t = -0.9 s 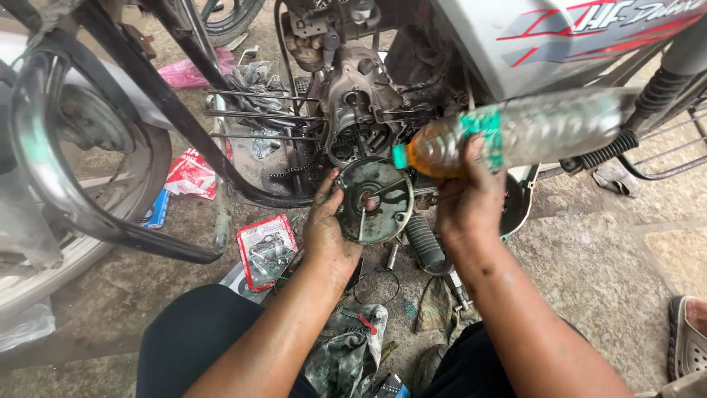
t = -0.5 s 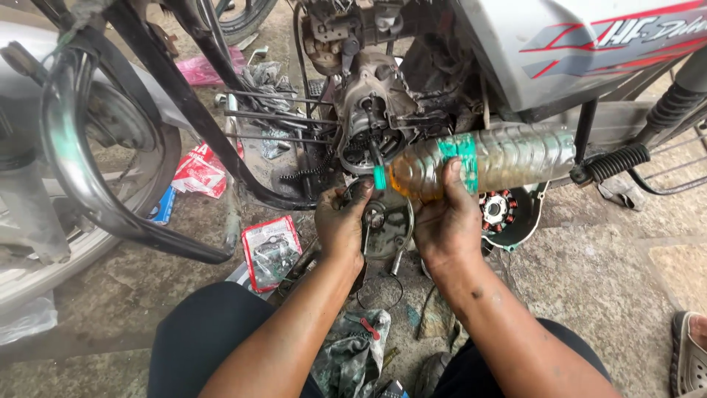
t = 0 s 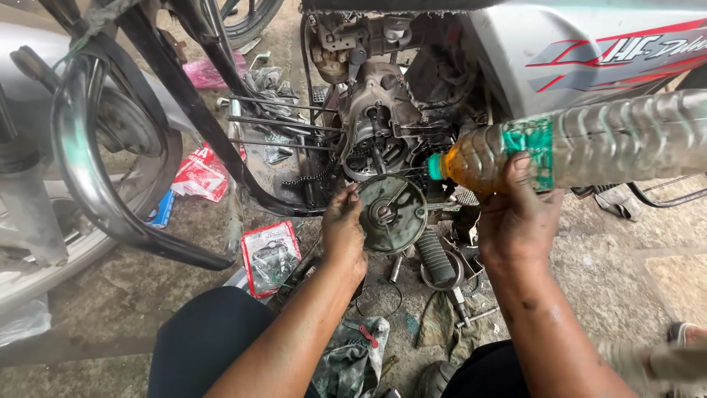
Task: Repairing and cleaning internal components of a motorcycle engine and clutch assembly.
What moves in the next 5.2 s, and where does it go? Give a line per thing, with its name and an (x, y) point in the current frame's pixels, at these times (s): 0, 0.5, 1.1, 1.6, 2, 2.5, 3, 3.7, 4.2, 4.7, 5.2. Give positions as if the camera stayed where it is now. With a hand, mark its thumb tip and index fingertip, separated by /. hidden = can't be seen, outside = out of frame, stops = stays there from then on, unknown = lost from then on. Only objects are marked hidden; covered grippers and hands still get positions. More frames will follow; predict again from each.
round metal engine cover plate: (390, 213) (385, 219) (381, 211) (377, 219) (381, 221) (379, 221) (383, 208) (365, 210) (366, 205) (369, 199) (370, 190)
clear plastic bottle with green cap and label: (574, 144) (555, 147) (556, 147) (544, 148) (543, 152) (542, 153) (539, 151) (522, 143) (537, 145) (549, 133) (520, 146)
left hand: (355, 197)/(356, 188) (360, 188)/(362, 186) (355, 194)/(356, 192) (368, 190)/(354, 192) (370, 193)/(363, 192) (366, 191)/(360, 192) (358, 194)/(360, 186) (357, 189)/(346, 183) (350, 198)/(343, 180) (348, 196)/(340, 171) (337, 188)/(342, 174)
right hand: (512, 163)/(526, 140) (506, 161)/(509, 138) (537, 156)/(535, 132) (524, 160)/(524, 136) (523, 160)/(520, 139) (523, 161)/(521, 139) (522, 161)/(523, 138) (501, 155)/(526, 132) (512, 162)/(544, 139) (511, 153)/(533, 131) (483, 166)/(484, 149)

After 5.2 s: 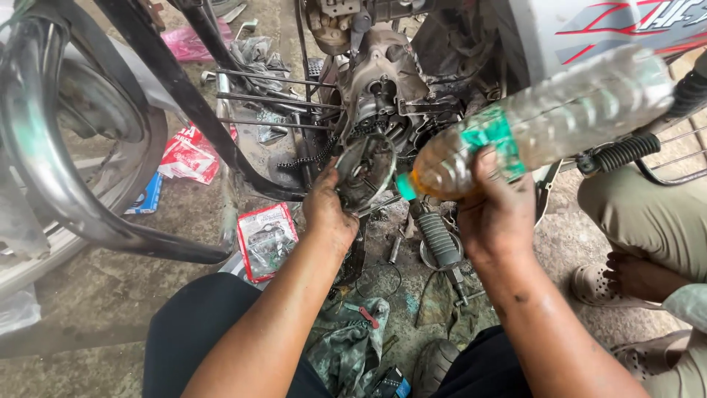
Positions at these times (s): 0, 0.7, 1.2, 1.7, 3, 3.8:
round metal engine cover plate: (366, 172) (358, 168) (361, 186) (350, 192) (387, 200) (382, 204)
clear plastic bottle with green cap and label: (536, 125) (545, 121) (551, 117) (573, 113) (626, 115) (591, 120)
left hand: (330, 171)/(336, 156) (344, 172)/(360, 176) (364, 169)/(391, 165) (309, 158)/(363, 158) (374, 181)/(373, 171) (396, 190)/(381, 184)
right hand: (494, 148)/(493, 129) (481, 158)/(491, 129) (493, 147)/(501, 120) (528, 136)/(537, 111) (566, 127)/(570, 111) (548, 138)/(550, 120)

